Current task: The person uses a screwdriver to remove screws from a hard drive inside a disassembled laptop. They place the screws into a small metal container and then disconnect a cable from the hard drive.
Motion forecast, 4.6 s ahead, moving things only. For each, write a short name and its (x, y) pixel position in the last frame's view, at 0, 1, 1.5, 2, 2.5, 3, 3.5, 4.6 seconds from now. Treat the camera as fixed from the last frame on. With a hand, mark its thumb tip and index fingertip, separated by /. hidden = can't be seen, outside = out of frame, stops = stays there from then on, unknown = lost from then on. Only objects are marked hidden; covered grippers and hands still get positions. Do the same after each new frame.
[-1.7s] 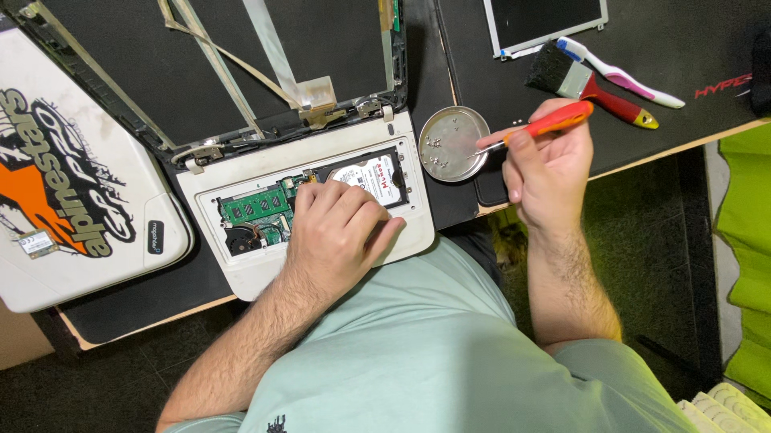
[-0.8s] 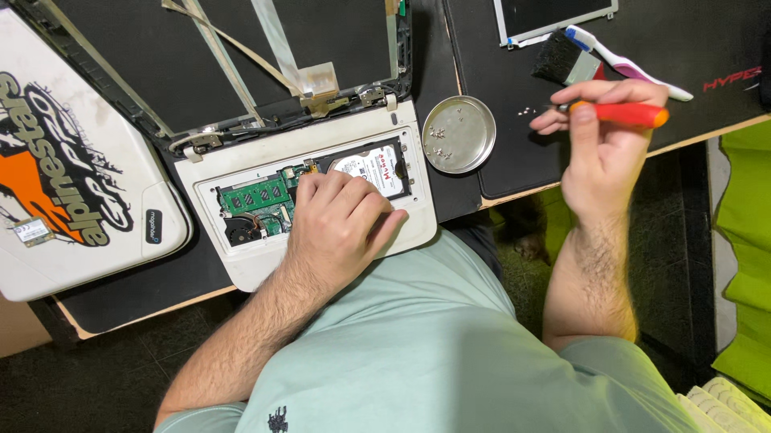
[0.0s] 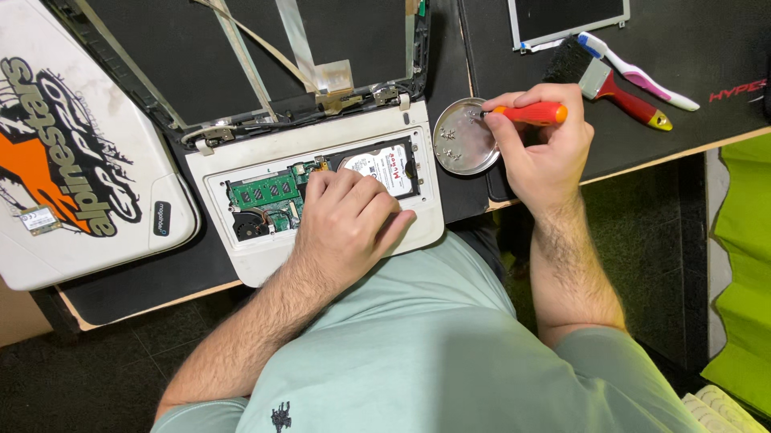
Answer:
red and orange screwdriver: (523, 113) (562, 123) (567, 131) (489, 148) (534, 141) (467, 213) (483, 220) (472, 214)
left hand: (406, 202)/(389, 213) (410, 203)/(388, 215) (412, 206)/(390, 214) (414, 205)/(391, 213) (415, 206)/(394, 211) (409, 199)/(406, 199) (416, 202)/(407, 203) (410, 205)/(403, 205)
right hand: (487, 107)/(521, 104) (528, 121)/(540, 117) (539, 131)/(540, 125) (456, 147)/(485, 137) (503, 138)/(541, 128) (443, 213)/(474, 205) (458, 219)/(491, 211) (444, 212)/(476, 206)

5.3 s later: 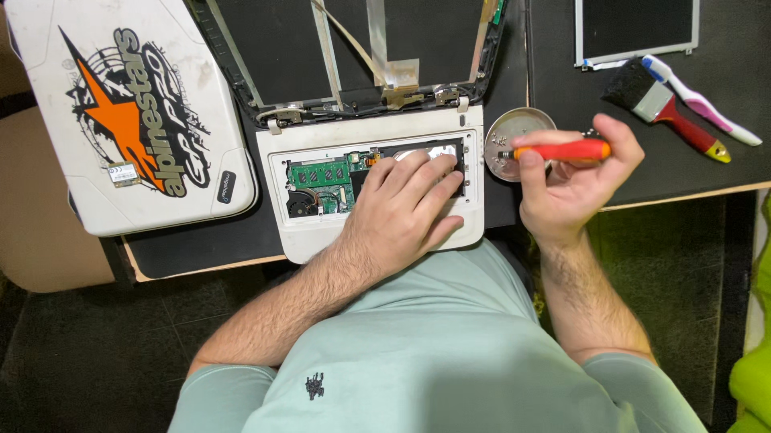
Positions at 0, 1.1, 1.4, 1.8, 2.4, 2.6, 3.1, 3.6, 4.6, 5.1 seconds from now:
red and orange screwdriver: (554, 152) (517, 153) (517, 153) (505, 145) (486, 145) (480, 145) hidden hidden hidden hidden
right hand: (529, 149)/(593, 124) (492, 152)/(544, 131) (487, 150)/(538, 130) (489, 147)/(503, 130) (483, 145)/(511, 146) (510, 144)/(508, 139) (492, 146)/(511, 150) (500, 154)/(483, 152) (503, 148)/(475, 142) (481, 148)/(485, 140)

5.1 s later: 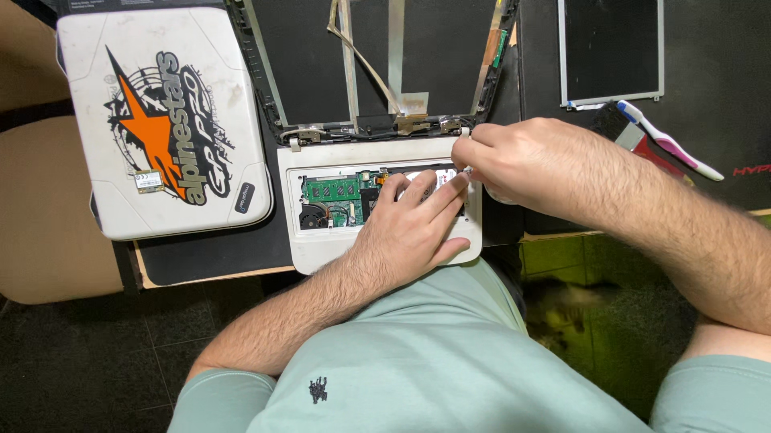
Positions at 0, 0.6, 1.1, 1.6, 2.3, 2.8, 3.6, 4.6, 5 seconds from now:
right hand: (478, 172)/(483, 166) (501, 175)/(475, 168) (495, 178)/(484, 167) (485, 167)/(497, 164) (504, 171)/(507, 170) (487, 168)/(506, 177) (477, 167)/(507, 175) (511, 178)/(502, 180) (510, 173)/(508, 177)

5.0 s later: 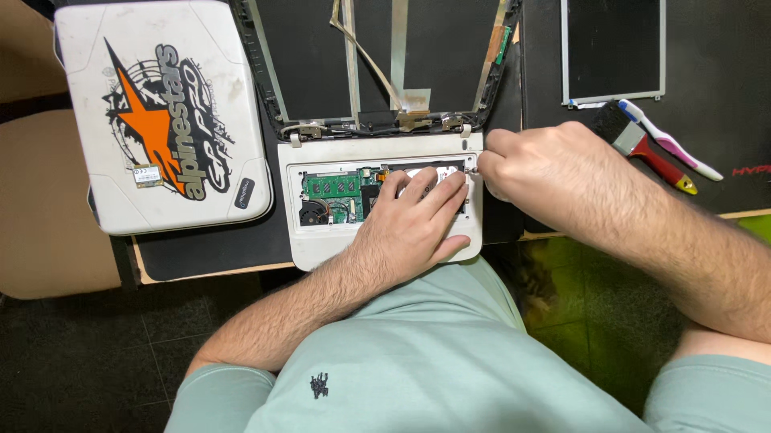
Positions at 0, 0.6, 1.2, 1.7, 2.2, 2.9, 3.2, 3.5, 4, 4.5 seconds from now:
red and orange screwdriver: (473, 171) hidden hidden hidden (467, 169) (560, 175) (542, 170) (551, 173) (541, 166) (560, 163)
left hand: (466, 240)/(462, 185) (468, 240)/(463, 184) (468, 241)/(462, 186) (468, 241)/(459, 187) (468, 241)/(460, 187) (469, 235)/(465, 200) (468, 233)/(463, 205) stops
right hand: (512, 170)/(510, 174) (506, 166)/(512, 172) (516, 169)/(504, 173) (507, 175)/(495, 171) (523, 187)/(500, 171) (544, 171)/(556, 162) (524, 164)/(549, 157) (540, 165)/(564, 160) (527, 158)/(550, 154) (548, 154)/(570, 148)

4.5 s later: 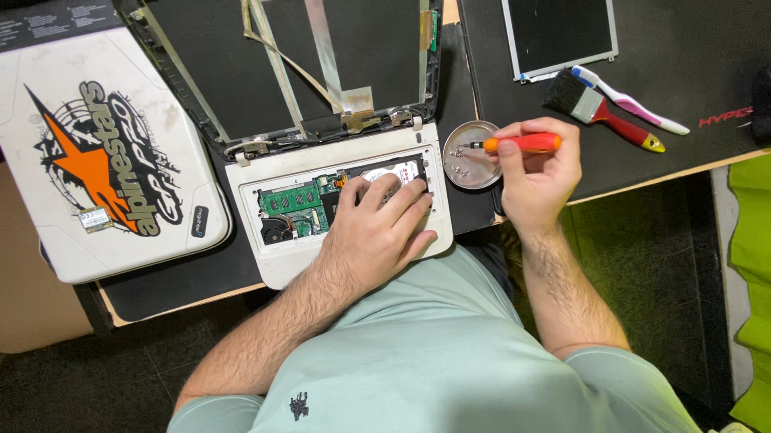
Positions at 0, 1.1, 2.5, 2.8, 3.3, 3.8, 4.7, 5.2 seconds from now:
red and orange screwdriver: (518, 143) (487, 178) (488, 183) (484, 186) (480, 193) (477, 200) (499, 190) (475, 189)
left hand: (434, 227)/(426, 200) (423, 194)/(422, 193) (421, 197)/(422, 195) (421, 196)/(420, 198) (421, 195)/(420, 199) (422, 195)/(419, 199) (427, 211)/(421, 207) (432, 221)/(428, 204)
right hand: (504, 136)/(527, 126) (480, 177)/(502, 160) (478, 186)/(503, 166) (471, 189)/(496, 169) (461, 196)/(490, 180) (456, 199)/(484, 187) (482, 194)/(495, 174) (453, 190)/(471, 172)

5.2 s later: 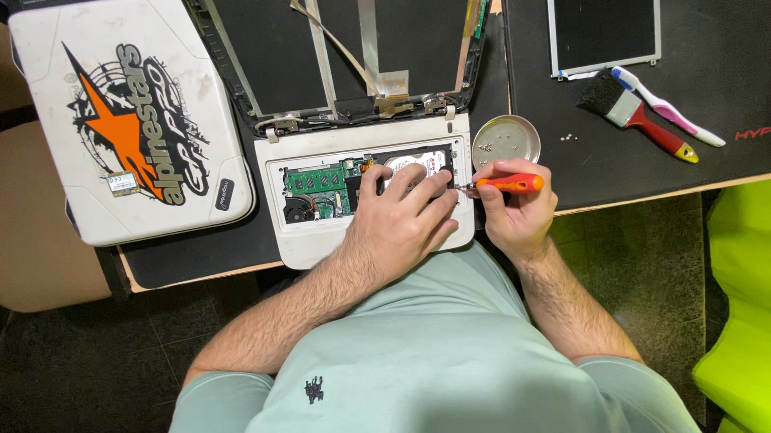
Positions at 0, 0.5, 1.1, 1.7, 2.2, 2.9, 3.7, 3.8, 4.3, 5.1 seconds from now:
red and orange screwdriver: (504, 184) (500, 184) (497, 181) (505, 184) (503, 185) (505, 194) (505, 198) (505, 199) (510, 198) (514, 195)
left hand: (456, 214)/(453, 196) (455, 216)/(451, 196) (459, 219)/(452, 191) (460, 221)/(451, 193) (458, 219)/(451, 193) (452, 192)/(447, 190) (448, 192)/(446, 194) (448, 191)/(445, 194) (453, 193)/(444, 195) (460, 200)/(443, 195)
right hand: (480, 183)/(500, 166) (475, 183)/(495, 165) (473, 178)/(490, 162) (483, 180)/(501, 162) (480, 183)/(500, 166) (482, 192)/(502, 173) (479, 197)/(501, 177) (480, 197)/(502, 178) (484, 199)/(504, 179) (490, 194)/(510, 177)

